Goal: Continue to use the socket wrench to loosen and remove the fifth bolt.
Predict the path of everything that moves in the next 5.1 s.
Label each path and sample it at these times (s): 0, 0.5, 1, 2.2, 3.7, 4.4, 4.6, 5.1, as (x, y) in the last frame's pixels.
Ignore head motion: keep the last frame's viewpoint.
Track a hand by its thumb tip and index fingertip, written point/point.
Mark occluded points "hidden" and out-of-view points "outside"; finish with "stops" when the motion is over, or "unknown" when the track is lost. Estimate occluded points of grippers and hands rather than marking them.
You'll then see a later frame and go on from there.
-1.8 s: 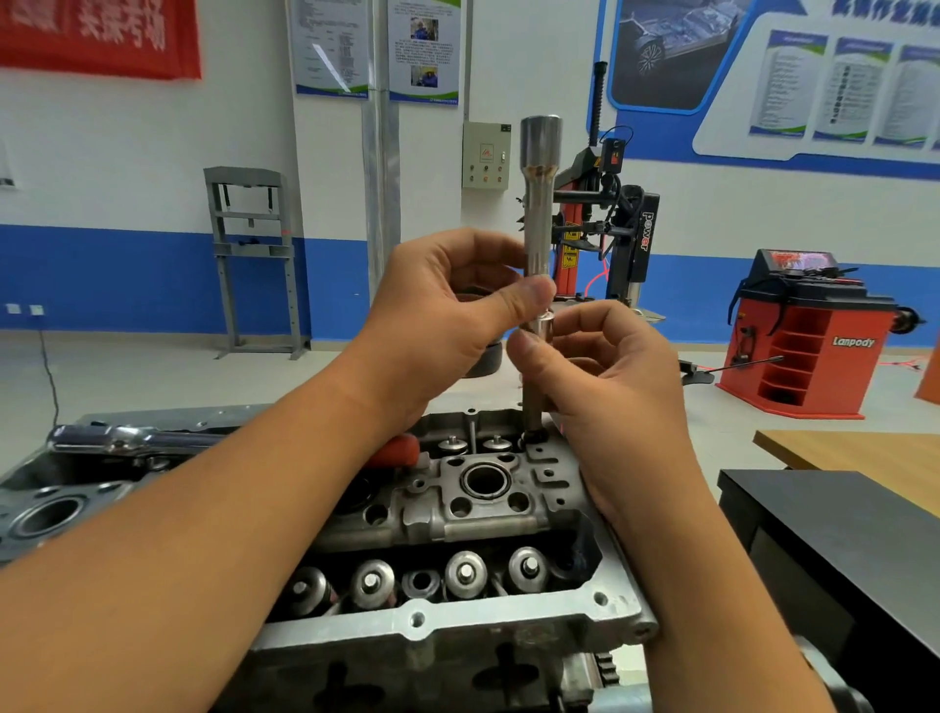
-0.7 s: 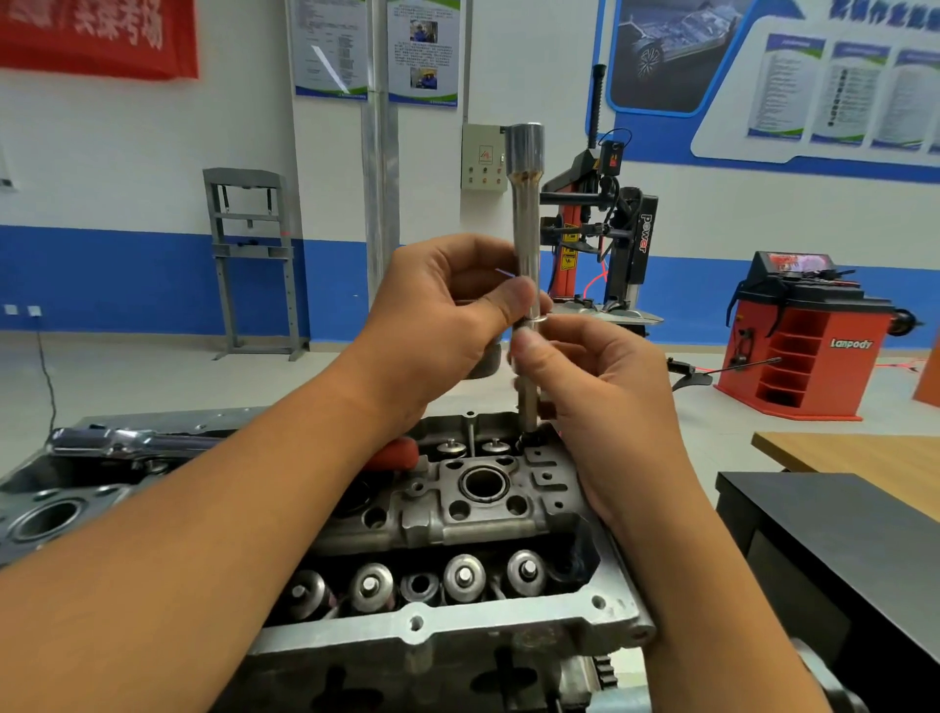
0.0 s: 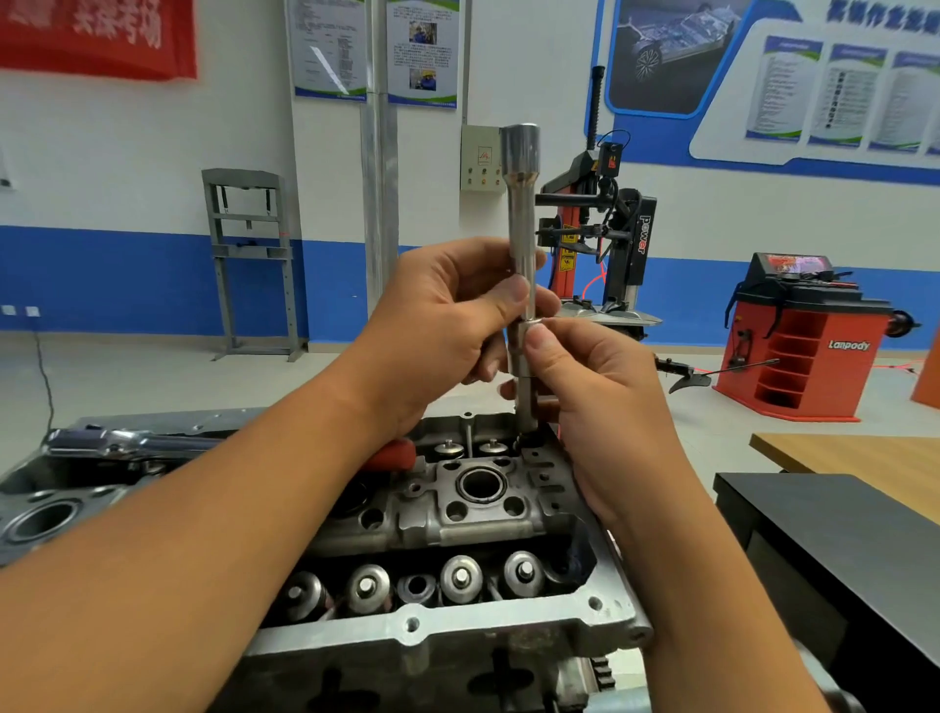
chrome socket extension bar with bit: (523, 276) (520, 279) (527, 277) (544, 281) (525, 276) (528, 277) (539, 274) (520, 275)
left hand: (518, 289)/(534, 271) (522, 264)/(533, 279) (517, 290)/(536, 278) (518, 288)/(547, 267) (533, 289)/(524, 271) (512, 286)/(537, 272) (538, 286)/(527, 276) (527, 277)/(541, 276)
right hand: (525, 325)/(508, 342) (513, 338)/(519, 344) (529, 327)/(504, 345) (543, 314)/(512, 339) (500, 337)/(515, 343) (520, 332)/(503, 343) (508, 332)/(524, 347) (521, 327)/(529, 342)

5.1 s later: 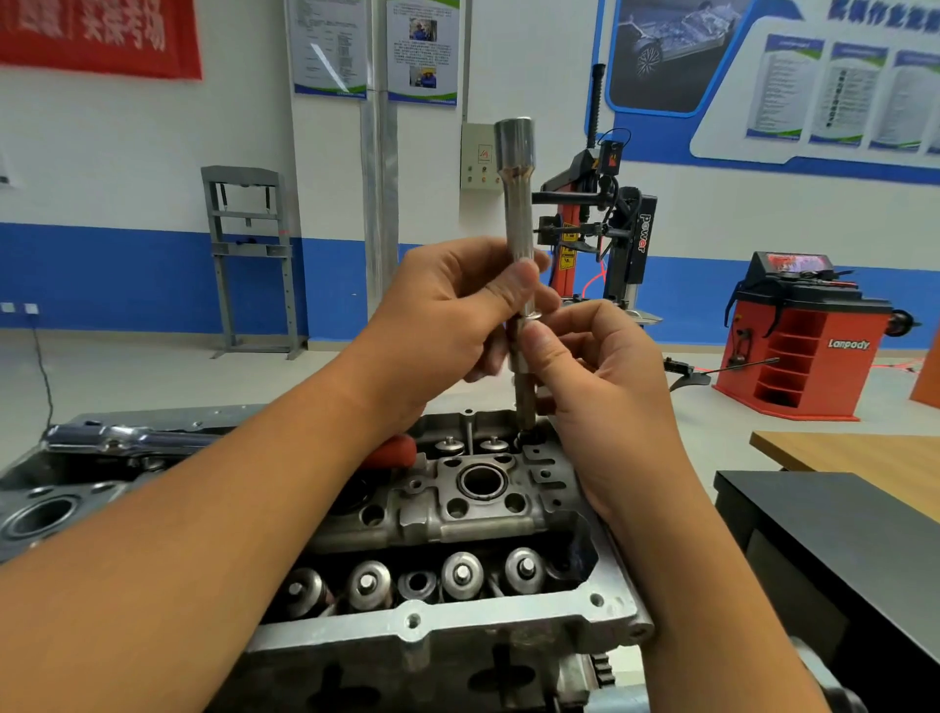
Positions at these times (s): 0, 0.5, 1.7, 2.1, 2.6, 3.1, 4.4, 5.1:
chrome socket extension bar with bit: (521, 271) (529, 274) (540, 275) (562, 275) (528, 276) stops
right hand: (522, 323)/(530, 338) (528, 321)/(509, 342) (524, 326)/(519, 345) (519, 325)/(517, 352) (511, 338)/(503, 348) (517, 336)/(512, 342) (524, 336)/(504, 334) (511, 334)/(526, 337)

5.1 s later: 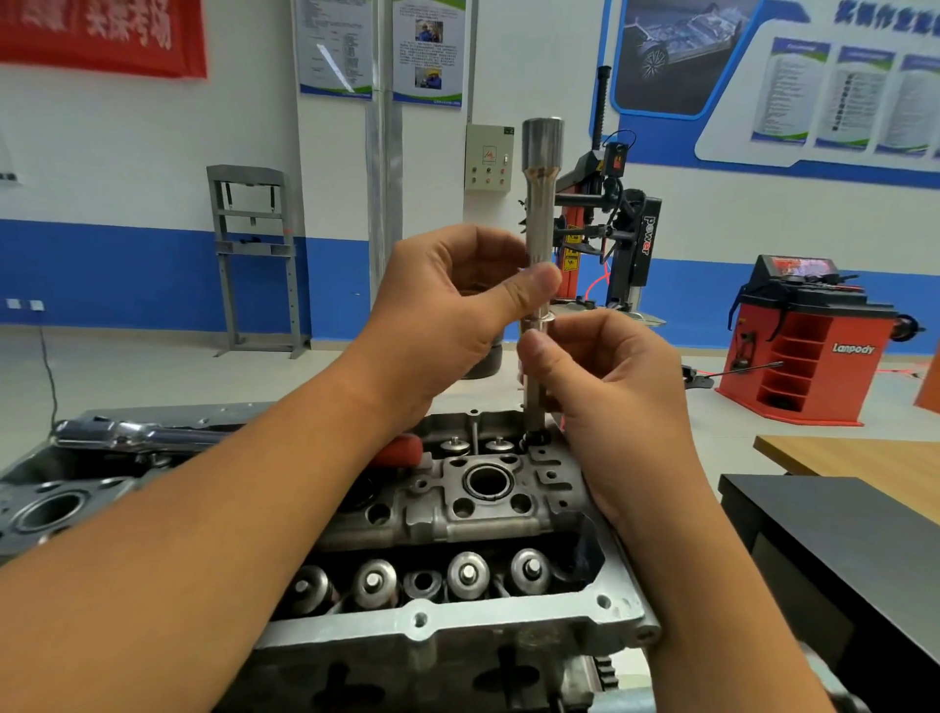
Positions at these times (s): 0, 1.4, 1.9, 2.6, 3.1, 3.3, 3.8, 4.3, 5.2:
chrome socket extension bar with bit: (539, 271) (558, 278) (544, 278) (574, 276) (555, 277) (546, 277) (580, 267) (585, 219) outside
long dark cylinder head bolt: (536, 437) (537, 438) (537, 437) (539, 437) (539, 438) (539, 438) (536, 437) (542, 415) (819, 525)
left hand: (548, 273)/(534, 266) (544, 284)/(554, 267) (539, 272)/(550, 266) (534, 288)/(569, 277) (489, 313)/(501, 326) (502, 401)/(523, 401) (506, 446)/(542, 425) (547, 430)/(564, 398) outside
right hand: (519, 334)/(533, 338) (530, 325)/(542, 335) (535, 325)/(538, 330) (534, 330)/(556, 330) (536, 324)/(530, 333) (547, 327)/(527, 326) (568, 314)/(560, 306) (570, 285)/(566, 270) (938, 450)/outside

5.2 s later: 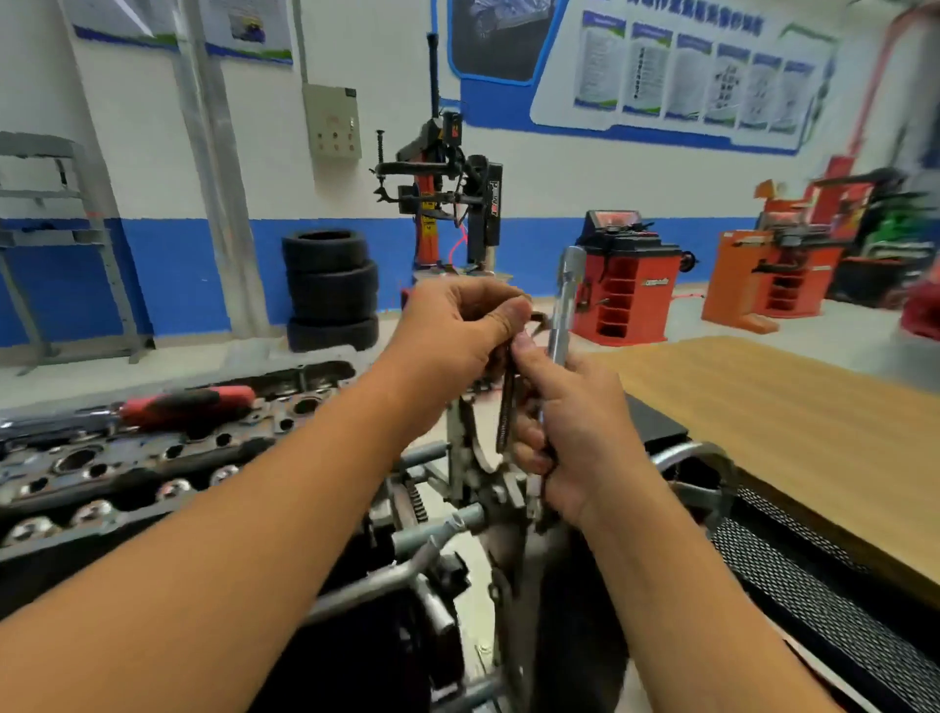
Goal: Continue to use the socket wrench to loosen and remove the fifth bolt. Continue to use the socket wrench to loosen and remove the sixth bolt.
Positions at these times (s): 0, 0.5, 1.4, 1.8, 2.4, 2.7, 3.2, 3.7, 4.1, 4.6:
chrome socket extension bar with bit: (555, 368) outside outside outside outside outside outside (121, 253) (190, 302) (183, 296)
ratchet wrench with red and black handle: (110, 418) (110, 418) (110, 418) (110, 418) (110, 418) (93, 419) (265, 258) (288, 255) (299, 261) (294, 260)
long dark cylinder head bolt: (508, 394) outside outside hidden hidden hidden hidden hidden hidden hidden
left hand: (523, 310)/(531, 311) outside outside (832, 543)/(870, 564) outside/(55, 352) outside outside (160, 220)/(164, 279) (222, 271)/(217, 326) (201, 269)/(219, 327)
right hand: (507, 339)/(512, 362) outside outside outside (191, 283)/(204, 300) (112, 433)/(171, 424) (251, 249)/(259, 243) (275, 162)/(287, 196) (265, 192)/(277, 199) (246, 200)/(266, 203)

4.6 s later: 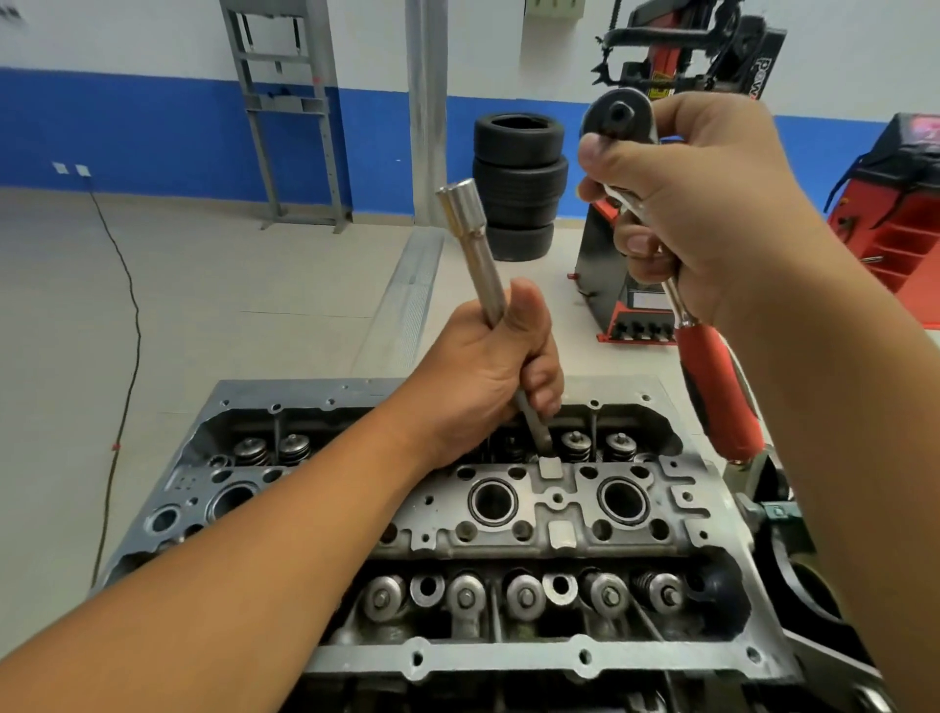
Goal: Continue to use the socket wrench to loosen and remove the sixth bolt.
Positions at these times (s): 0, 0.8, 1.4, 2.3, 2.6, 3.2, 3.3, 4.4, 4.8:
chrome socket extension bar with bit: (496, 313) (493, 307) (513, 315) (387, 252) (428, 305) (414, 296) (429, 312) (414, 306) (423, 311)
ratchet wrench with red and black handle: (668, 279) (690, 229) (675, 181) (674, 217) (614, 231) (618, 218) (620, 216) (608, 178) (641, 132)
left hand: (538, 286)/(526, 358) (533, 277)/(535, 351) (559, 287)/(551, 361) (400, 254)/(414, 254) (440, 314)/(439, 310) (429, 311)/(431, 302) (439, 321)/(437, 314) (434, 317)/(434, 306) (454, 327)/(429, 312)
right hand: (590, 147)/(605, 147) (540, 118)/(573, 129) (528, 123)/(558, 98) (510, 147)/(532, 81) (454, 178)/(476, 120) (452, 170)/(470, 114) (455, 163)/(473, 106) (455, 148)/(445, 101) (447, 101)/(421, 64)

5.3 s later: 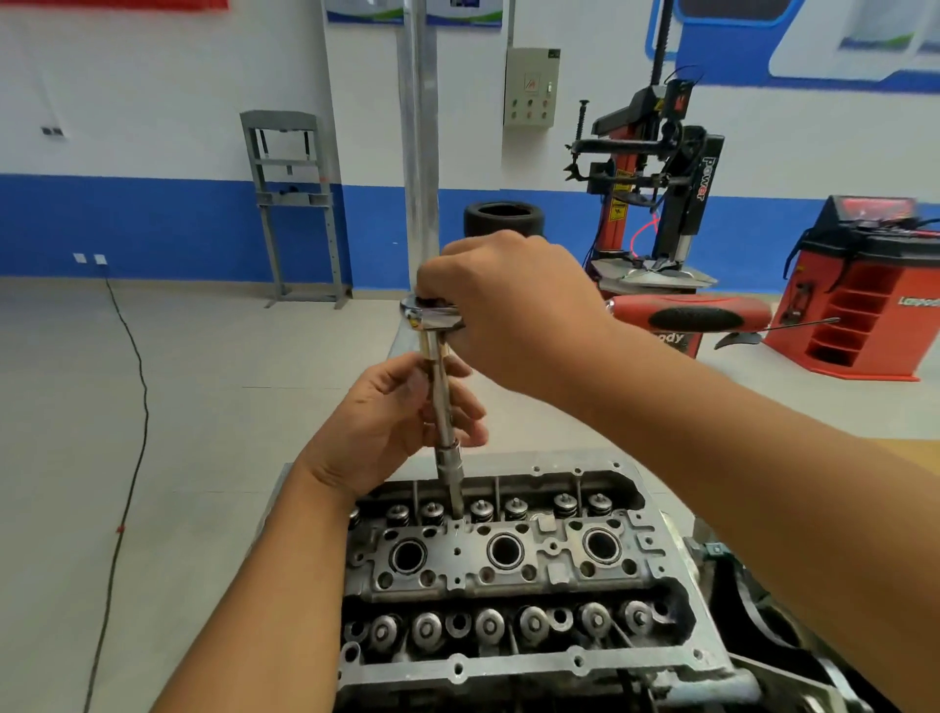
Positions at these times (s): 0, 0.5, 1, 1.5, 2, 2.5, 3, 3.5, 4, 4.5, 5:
chrome socket extension bar with bit: (444, 419) (453, 437) (465, 431) (466, 427) (478, 440) (476, 434) (456, 423) (449, 423) stops
ratchet wrench with red and black handle: (587, 312) (630, 355) (596, 352) (641, 356) (651, 352) (606, 315) (553, 304) (575, 296) (574, 281) (619, 554) (576, 597)
left hand: (441, 373)/(471, 384) (458, 351)/(465, 412) (444, 347)/(473, 428) (447, 299)/(487, 381) (466, 296)/(484, 386) (461, 304)/(484, 392) (414, 320)/(467, 379) (427, 324)/(483, 370) (432, 334)/(489, 366) (426, 335)/(480, 374) (446, 351)/(487, 355)
right hand: (445, 298)/(427, 289) (368, 303)/(481, 357) (471, 344)/(570, 370) (652, 323)/(697, 382) (656, 321)/(730, 376) (624, 270)/(662, 321) (465, 334)/(464, 293) (457, 309)/(436, 279) (464, 260)/(458, 244) (483, 501)/(487, 500) (439, 621)/(433, 574)

